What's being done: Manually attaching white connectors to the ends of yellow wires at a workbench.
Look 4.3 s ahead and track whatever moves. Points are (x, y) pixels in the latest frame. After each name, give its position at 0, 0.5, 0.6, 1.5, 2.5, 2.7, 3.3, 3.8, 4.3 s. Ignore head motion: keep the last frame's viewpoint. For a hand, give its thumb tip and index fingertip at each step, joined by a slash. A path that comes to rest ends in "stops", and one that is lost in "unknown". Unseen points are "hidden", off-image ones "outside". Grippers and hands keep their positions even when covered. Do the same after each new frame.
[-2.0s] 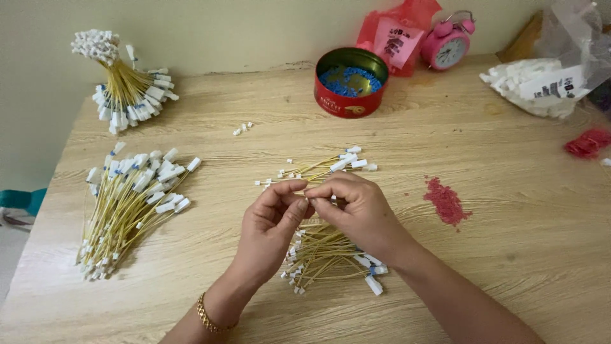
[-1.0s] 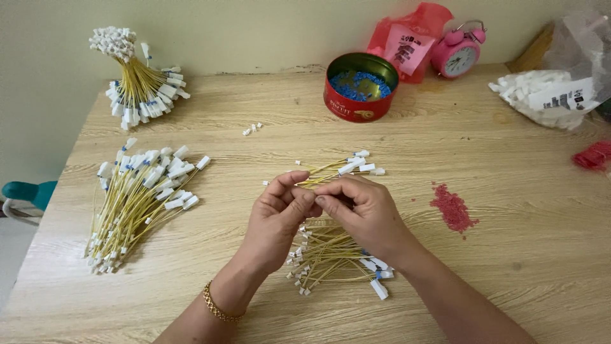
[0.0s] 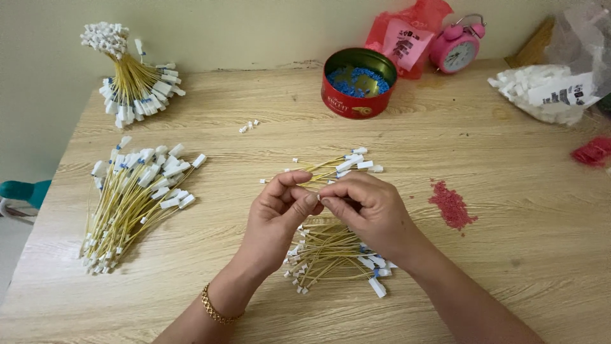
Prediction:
left hand: (311, 198)/(310, 178) (315, 197)/(315, 173) (316, 200)/(316, 175) (276, 171)/(274, 166) (305, 176)/(301, 174) (303, 173)/(296, 172) (298, 169)/(295, 170) (296, 163)/(295, 162) (308, 155)/(311, 154)
right hand: (327, 203)/(322, 195) (332, 203)/(324, 194) (334, 204)/(326, 196) (351, 230)/(340, 220) (406, 194)/(413, 194) (407, 195)/(414, 193) (413, 191)/(418, 191) (393, 192)/(387, 179) (337, 177)/(334, 167)

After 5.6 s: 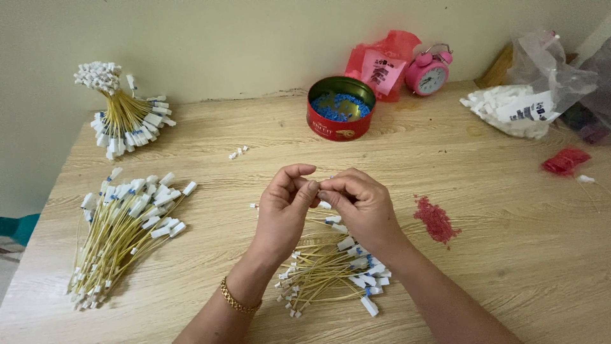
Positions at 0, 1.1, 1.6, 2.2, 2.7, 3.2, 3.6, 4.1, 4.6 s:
yellow wire with white connectors: hidden hidden (303, 182) (303, 167) (310, 166) (307, 163) (311, 165) (316, 169) (319, 173)
left hand: (314, 184)/(314, 170) (268, 189)/(264, 186) (285, 177)/(283, 178) (286, 167)/(281, 165) (291, 161)/(295, 155) (298, 160)/(295, 145) (305, 164)/(303, 151) (309, 170)/(308, 151) (314, 177)/(313, 155)
right hand: (321, 195)/(321, 190) (315, 253)/(307, 248) (432, 200)/(430, 197) (411, 192)/(419, 195) (373, 173)/(374, 172) (318, 169)/(316, 161) (314, 167)/(317, 161) (317, 172)/(320, 168) (330, 182)/(324, 177)

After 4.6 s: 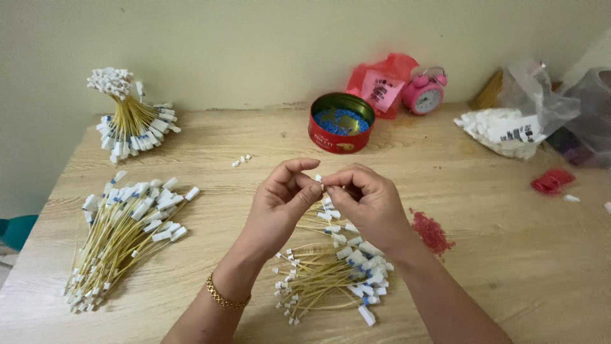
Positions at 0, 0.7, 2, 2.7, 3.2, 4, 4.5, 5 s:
yellow wire with white connectors: hidden hidden (295, 179) (294, 190) (306, 193) (307, 195) (318, 190) (322, 188)
left hand: (316, 186)/(316, 165) (340, 197)/(340, 188) (280, 174)/(283, 172) (286, 181)/(288, 179) (298, 184)/(300, 182) (297, 182)/(301, 182) (309, 186)/(309, 176) (315, 189)/(314, 178)
right hand: (331, 191)/(325, 186) (312, 279)/(305, 277) (404, 197)/(410, 197) (404, 196)/(408, 193) (399, 183)/(403, 184) (394, 191)/(397, 191) (337, 185)/(331, 182) (329, 190)/(327, 185)

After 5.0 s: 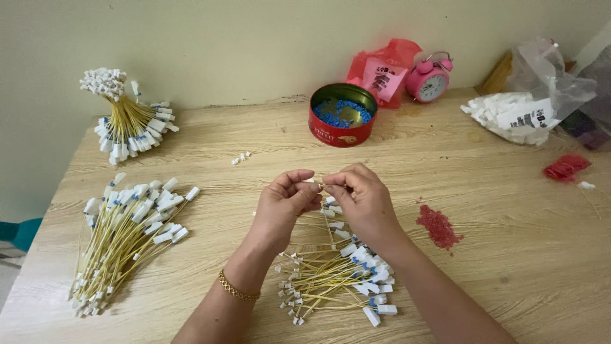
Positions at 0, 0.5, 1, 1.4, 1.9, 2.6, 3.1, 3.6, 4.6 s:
yellow wire with white connectors: (321, 184) (322, 188) (322, 192) (326, 196) hidden hidden hidden hidden hidden
yellow wire with white connectors: (327, 217) (327, 217) (327, 217) (327, 217) (327, 217) (327, 217) (320, 200) (311, 197) (295, 178)
left hand: (314, 186)/(313, 175) (315, 187)/(316, 175) (316, 188)/(317, 174) (320, 196)/(321, 179) (321, 203)/(321, 195) (328, 220)/(316, 217) (322, 226)/(303, 219) (302, 219)/(292, 217) (291, 175)/(290, 173)
right hand: (327, 187)/(325, 182) (325, 192)/(330, 186) (327, 196)/(324, 189) (332, 196)/(327, 193) (313, 258)/(312, 256) (413, 194)/(424, 197) (411, 181)/(418, 186) (332, 177)/(333, 170) (308, 184)/(304, 177)

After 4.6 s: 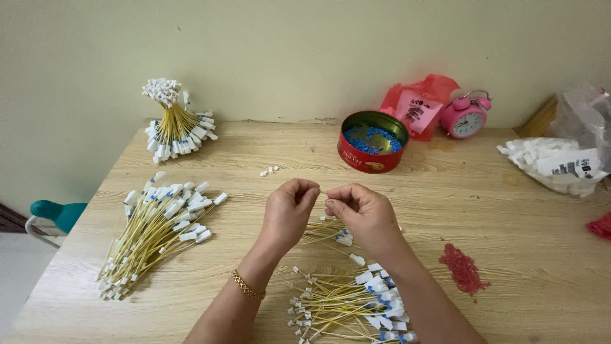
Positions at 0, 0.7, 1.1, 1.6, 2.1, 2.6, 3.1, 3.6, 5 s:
yellow wire with white connectors: (323, 194) (335, 192) (336, 194) (338, 190) (334, 192) (337, 191) (338, 196) (342, 194) hidden
left hand: (316, 191)/(315, 190) (325, 189)/(324, 179) (327, 191)/(327, 178) (325, 189)/(325, 174) (323, 188)/(323, 171) (327, 188)/(326, 172) (327, 192)/(329, 177) (329, 190)/(332, 174) (311, 193)/(311, 194)
right hand: (332, 203)/(328, 196) (335, 197)/(334, 191) (335, 195)/(337, 192) (336, 195)/(336, 190) (335, 196)/(337, 190) (337, 194)/(338, 190) (337, 200)/(336, 195) (343, 195)/(340, 190) (443, 228)/(445, 224)

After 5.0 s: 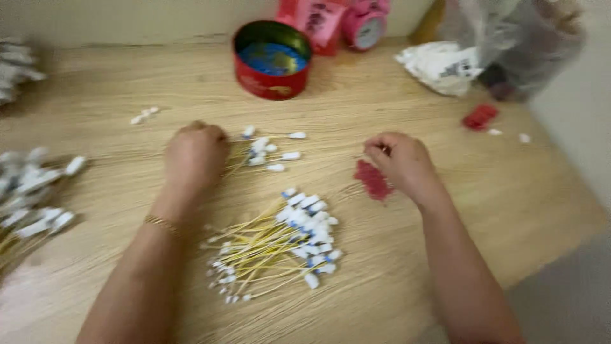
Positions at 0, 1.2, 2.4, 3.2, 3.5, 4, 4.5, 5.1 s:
yellow wire with white connectors: (237, 140) (231, 139) (236, 143) (242, 151) (238, 164) (249, 228) (256, 218) (268, 218)
left hand: (222, 139)/(222, 140) (207, 132)/(212, 129) (229, 144)/(224, 122) (227, 154)/(226, 116) (234, 164)/(234, 131) (220, 236)/(219, 224) (225, 226)/(226, 223) (201, 203)/(197, 192)
right hand: (368, 151)/(370, 147) (254, 123)/(256, 124) (239, 148)/(238, 141) (255, 155)/(250, 151) (245, 161)/(238, 158) (258, 234)/(259, 227) (274, 216)/(276, 207) (300, 197)/(302, 193)

